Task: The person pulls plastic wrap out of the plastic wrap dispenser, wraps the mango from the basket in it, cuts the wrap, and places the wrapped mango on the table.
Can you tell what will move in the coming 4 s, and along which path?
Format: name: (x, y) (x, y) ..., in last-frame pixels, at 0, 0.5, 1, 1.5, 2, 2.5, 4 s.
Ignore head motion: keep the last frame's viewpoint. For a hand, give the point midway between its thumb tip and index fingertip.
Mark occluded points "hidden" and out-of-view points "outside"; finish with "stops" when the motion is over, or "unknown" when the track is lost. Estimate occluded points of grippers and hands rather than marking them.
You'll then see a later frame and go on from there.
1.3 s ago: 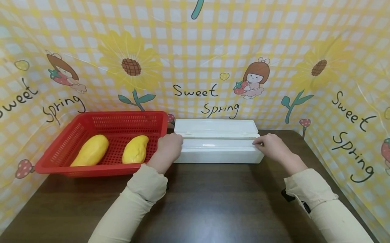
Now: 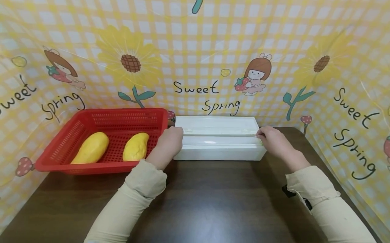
clear plastic wrap sheet: (219, 139) (220, 137) (221, 136) (221, 134) (221, 132) (222, 129) (228, 129)
left hand: (173, 143) (173, 139) (174, 135) (172, 129) (171, 123) (171, 115) (167, 114)
right hand: (250, 137) (251, 133) (254, 130) (258, 126) (262, 120) (267, 112) (289, 110)

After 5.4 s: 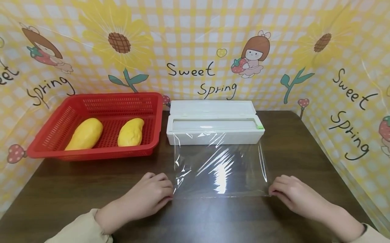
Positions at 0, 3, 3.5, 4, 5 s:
smooth yellow mango: (85, 134) hidden hidden hidden (140, 114)

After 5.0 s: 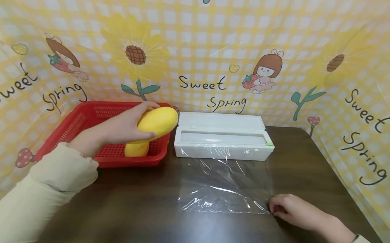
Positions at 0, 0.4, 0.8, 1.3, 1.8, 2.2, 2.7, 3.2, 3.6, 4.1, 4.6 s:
smooth yellow mango: (152, 124) (181, 144) (209, 161) (227, 174) (230, 181) (229, 182) (229, 182) (229, 182) (227, 182) stops
left hand: (153, 122) (182, 143) (209, 160) (228, 172) (232, 179) (231, 181) (232, 183) (226, 184) (217, 178) (180, 207) (181, 196)
right hand: (266, 211) (266, 211) (266, 208) (266, 209) (266, 205) (260, 186) (242, 172) (230, 170) stops

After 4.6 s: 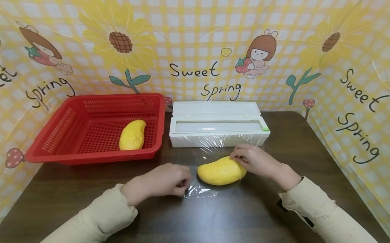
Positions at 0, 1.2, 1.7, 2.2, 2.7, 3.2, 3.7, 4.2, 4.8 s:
smooth yellow mango: (222, 171) (222, 171) (221, 171) (221, 172) (222, 170) (223, 169) (223, 163) (223, 156) (222, 148)
clear plastic wrap sheet: (215, 168) (221, 160) (220, 161) (220, 161) (220, 161) (222, 161) (223, 157) (223, 153) (222, 147)
left hand: (178, 187) (197, 162) (204, 163) (204, 164) (207, 167) (209, 171) (207, 161) (206, 149) (202, 137)
right hand: (226, 159) (227, 158) (227, 160) (224, 171) (224, 167) (226, 166) (230, 158) (230, 147) (230, 147)

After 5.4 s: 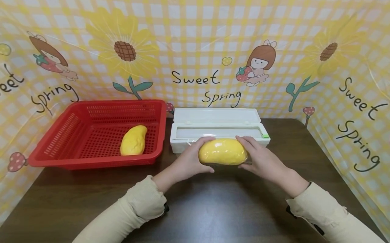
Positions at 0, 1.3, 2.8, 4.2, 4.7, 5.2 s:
left hand: (209, 152) (204, 152) (204, 152) (199, 155) stops
right hand: (231, 152) (236, 147) (225, 150) (224, 154) stops

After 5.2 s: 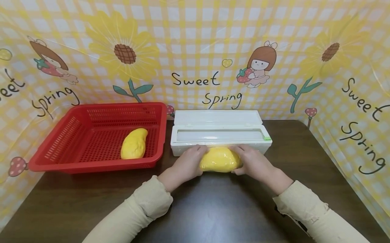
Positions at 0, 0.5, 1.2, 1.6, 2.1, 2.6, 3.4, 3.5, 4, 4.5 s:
left hand: (199, 160) (198, 162) (198, 163) (198, 163) (203, 167) (200, 163) (198, 163) stops

